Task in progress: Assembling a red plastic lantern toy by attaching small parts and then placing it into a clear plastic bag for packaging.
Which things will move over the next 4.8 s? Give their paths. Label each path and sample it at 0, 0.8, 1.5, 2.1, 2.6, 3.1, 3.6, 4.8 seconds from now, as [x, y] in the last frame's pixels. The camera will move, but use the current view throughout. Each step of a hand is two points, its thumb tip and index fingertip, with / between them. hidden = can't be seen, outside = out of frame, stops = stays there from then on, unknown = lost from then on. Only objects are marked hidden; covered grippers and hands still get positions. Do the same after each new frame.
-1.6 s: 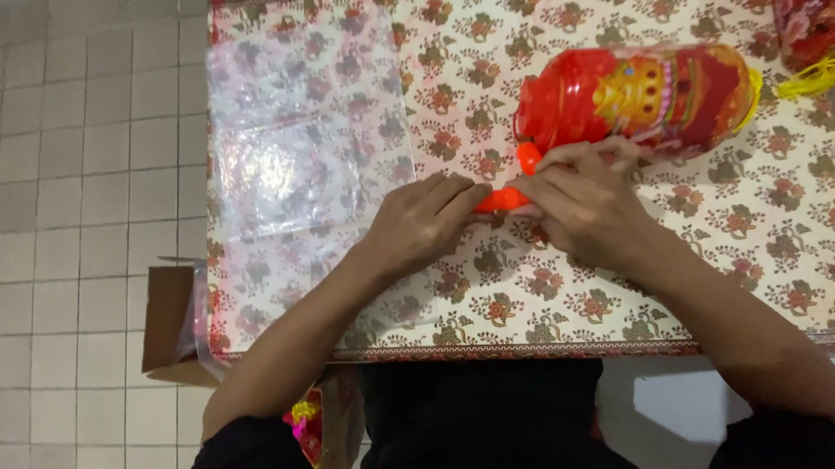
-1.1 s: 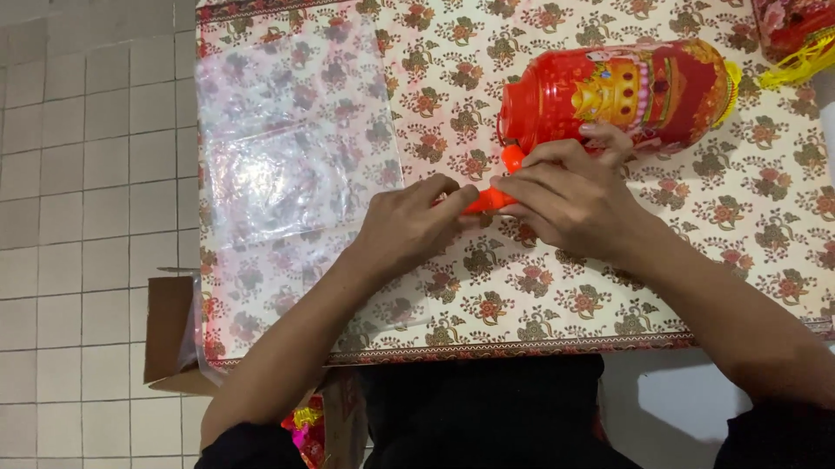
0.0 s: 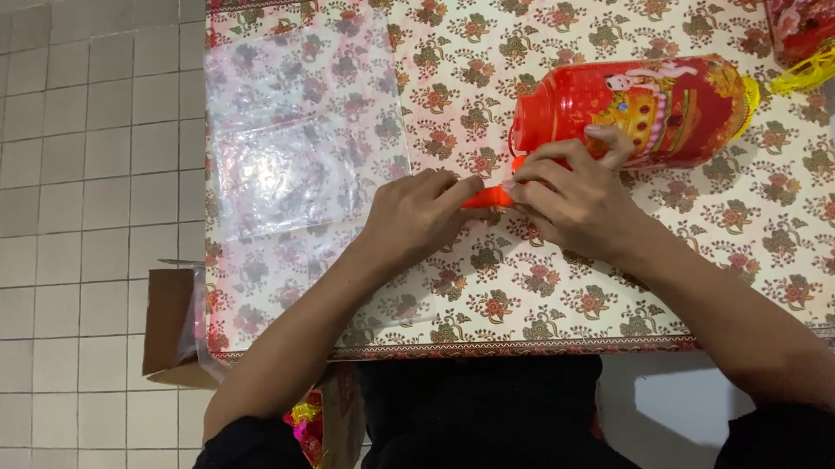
left hand: [481, 216]/[482, 186] [483, 223]/[481, 191] [478, 203]/[479, 177] [481, 208]/[482, 187] [480, 208]/[482, 189] [483, 204]/[488, 185] [480, 200]/[484, 178] [472, 199]/[481, 174]
right hand: [509, 195]/[524, 192] [513, 197]/[524, 204] [506, 210]/[512, 194] [512, 206]/[519, 208] [514, 202]/[524, 202] [523, 196]/[532, 200] [524, 187]/[531, 193] [502, 208]/[511, 188]

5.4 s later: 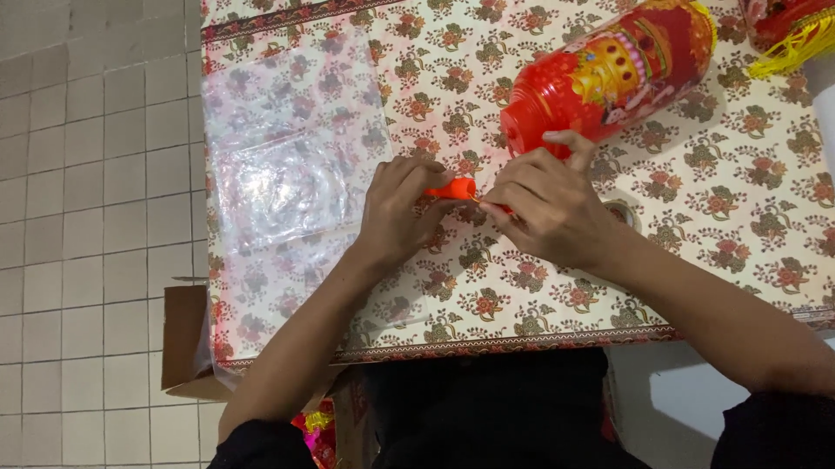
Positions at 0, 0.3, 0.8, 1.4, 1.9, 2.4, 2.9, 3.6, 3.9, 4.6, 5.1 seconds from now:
orange plastic lantern handle: [446, 190] [450, 198] [446, 194] [442, 191] [428, 194] [425, 195] [427, 199] [456, 195] [460, 199] [440, 184] [456, 196]
left hand: [458, 196]/[448, 181] [464, 204]/[455, 193] [461, 194]/[443, 194] [454, 185]/[439, 200] [440, 185]/[435, 205] [438, 185]/[434, 204] [444, 188]/[440, 204] [463, 197]/[456, 189] [469, 204]/[463, 188] [450, 196]/[446, 172] [459, 211]/[461, 183]
right hand: [483, 203]/[494, 203] [484, 204]/[487, 202] [485, 201]/[483, 196] [485, 216]/[466, 200] [483, 222]/[468, 196] [484, 221]/[463, 195] [483, 215]/[466, 200] [496, 198]/[494, 194] [495, 204]/[494, 203] [494, 193]/[487, 167] [494, 207]/[500, 186]

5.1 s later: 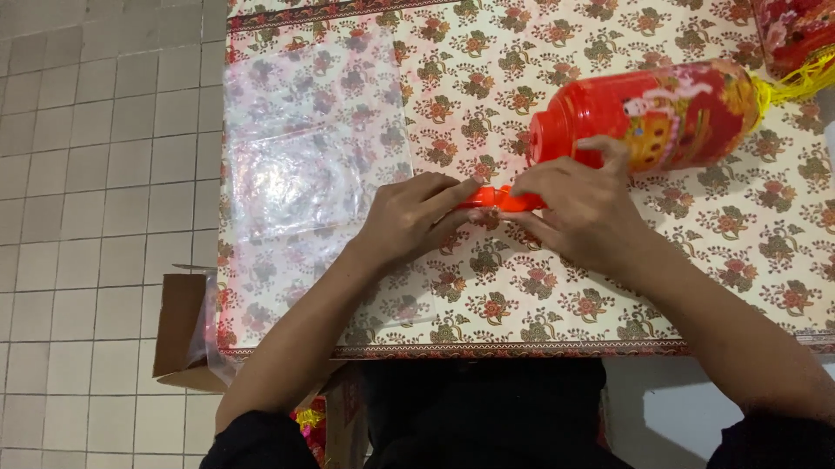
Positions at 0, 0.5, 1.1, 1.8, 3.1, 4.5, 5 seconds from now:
red plastic lantern with yellow tassel: [647, 119] [647, 119] [647, 119] [647, 119] [647, 119] [644, 118] [611, 108]
orange plastic lantern handle: [472, 198] [480, 203] [479, 205] [475, 193] [477, 199] [442, 146] [421, 145]
left hand: [474, 213]/[479, 186] [478, 218]/[486, 190] [485, 220]/[486, 190] [473, 202]/[475, 182] [473, 209]/[469, 196] [436, 166]/[452, 140] [412, 153]/[440, 138]
right hand: [509, 211]/[516, 191] [508, 207]/[506, 193] [502, 215]/[504, 201] [506, 205]/[502, 184] [500, 208]/[498, 191] [581, 184]/[613, 57] [565, 175]/[620, 51]

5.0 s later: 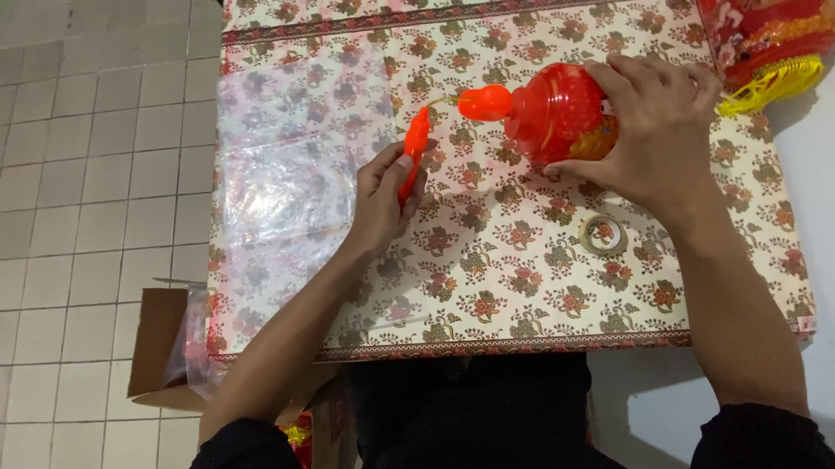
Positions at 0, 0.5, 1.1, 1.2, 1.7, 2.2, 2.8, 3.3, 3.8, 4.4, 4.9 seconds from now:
red plastic lantern with yellow tassel: [587, 115] [556, 132] [416, 142] [418, 145] [457, 141] [458, 141] [447, 139] [447, 142] [447, 143] [452, 148] [441, 146]
orange plastic lantern handle: [414, 150] [405, 150] [333, 157] [337, 156] [395, 191] [419, 204] [384, 176] [377, 172] [368, 166] [403, 178] [339, 157]
left hand: [406, 156]/[431, 144] [414, 160]/[428, 152] [436, 195]/[368, 110] [435, 200]/[369, 107] [468, 212]/[426, 185] [464, 213]/[442, 183] [452, 198]/[411, 174] [442, 193]/[406, 171] [427, 181]/[400, 167] [445, 194]/[417, 185] [412, 161]/[382, 163]
right hand: [547, 178]/[593, 65] [558, 158]/[578, 65] [426, 208]/[455, 81] [436, 194]/[461, 86] [491, 169]/[516, 137] [482, 184]/[495, 113] [461, 210]/[486, 103] [480, 190]/[486, 107] [487, 180]/[492, 117] [466, 188]/[500, 160] [457, 204]/[462, 143]

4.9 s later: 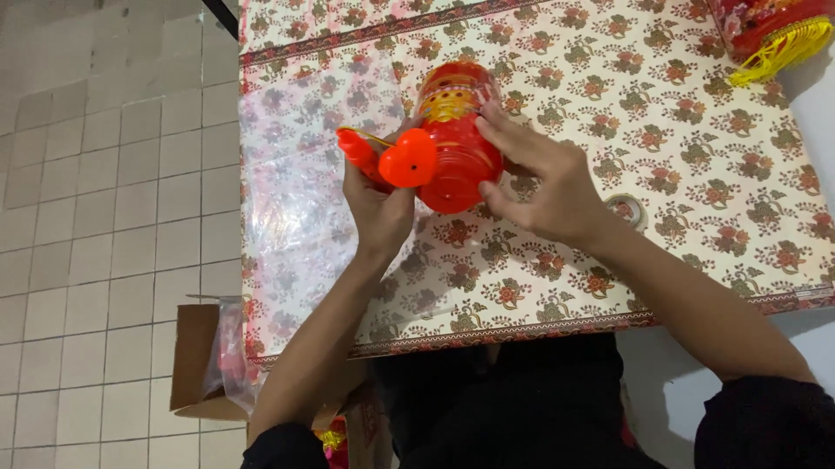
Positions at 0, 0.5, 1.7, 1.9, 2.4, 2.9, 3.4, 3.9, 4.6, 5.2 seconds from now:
red plastic lantern with yellow tassel: [458, 135] [465, 140] [393, 113] [370, 109] [380, 108] [367, 108] [367, 115] [369, 111] [494, 166] [531, 151]
orange plastic lantern handle: [361, 156] [359, 158] [320, 132] [299, 130] [306, 134] [292, 135] [293, 144] [287, 131] [413, 141] hidden
left hand: [429, 155]/[401, 159] [423, 165]/[397, 155] [334, 130]/[357, 111] [311, 125]/[339, 103] [326, 126]/[327, 110] [317, 133]/[319, 112] [316, 136]/[309, 117] [308, 136]/[316, 107] [446, 173]/[417, 116] [428, 137]/[419, 118]
right hand: [476, 192]/[477, 133] [454, 213]/[487, 122] [483, 195]/[497, 173] [481, 208]/[481, 204] [468, 213]/[465, 191] [471, 210]/[477, 206] [456, 226]/[471, 239] [460, 223]/[472, 227] [559, 140]/[492, 119] [588, 140]/[494, 96]

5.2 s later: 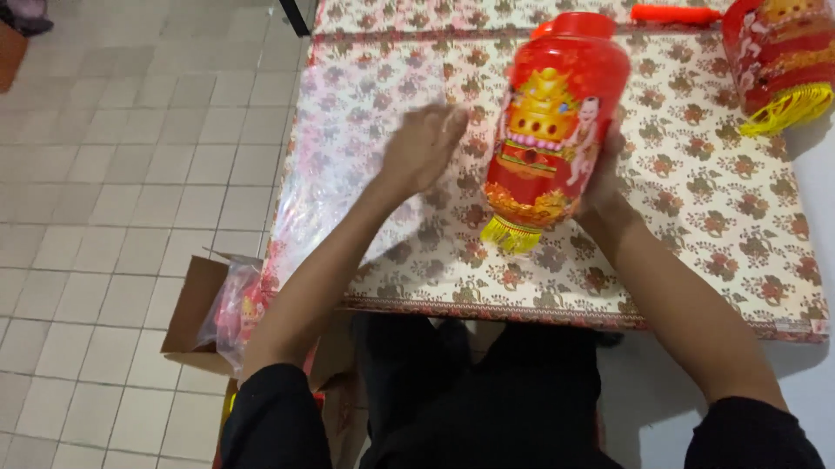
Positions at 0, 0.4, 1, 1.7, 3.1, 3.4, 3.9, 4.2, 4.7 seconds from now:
red plastic lantern with yellow tassel: [555, 126] [629, 74] [633, 83] [577, 167] [540, 147] [482, 133] [437, 140] [395, 147] [399, 145]
clear plastic bag: [365, 169] [374, 147] [402, 128] [403, 133] [401, 131] [403, 133] [405, 154] [415, 179] [423, 183]
left hand: [467, 114]/[460, 105] [413, 171]/[441, 154] [445, 149]/[458, 140] [430, 128]/[437, 115] [483, 198]/[487, 182] [484, 207]/[492, 202] [486, 227]/[500, 226] [497, 255]/[511, 257] [480, 264]/[518, 231]
right hand: [603, 117]/[531, 79] [701, 76]/[613, 20] [601, 109]/[671, 5] [576, 223]/[560, 122] [568, 199]/[568, 121] [515, 191]/[542, 111] [506, 180]/[517, 159] [487, 195]/[489, 171] [478, 187]/[471, 147]

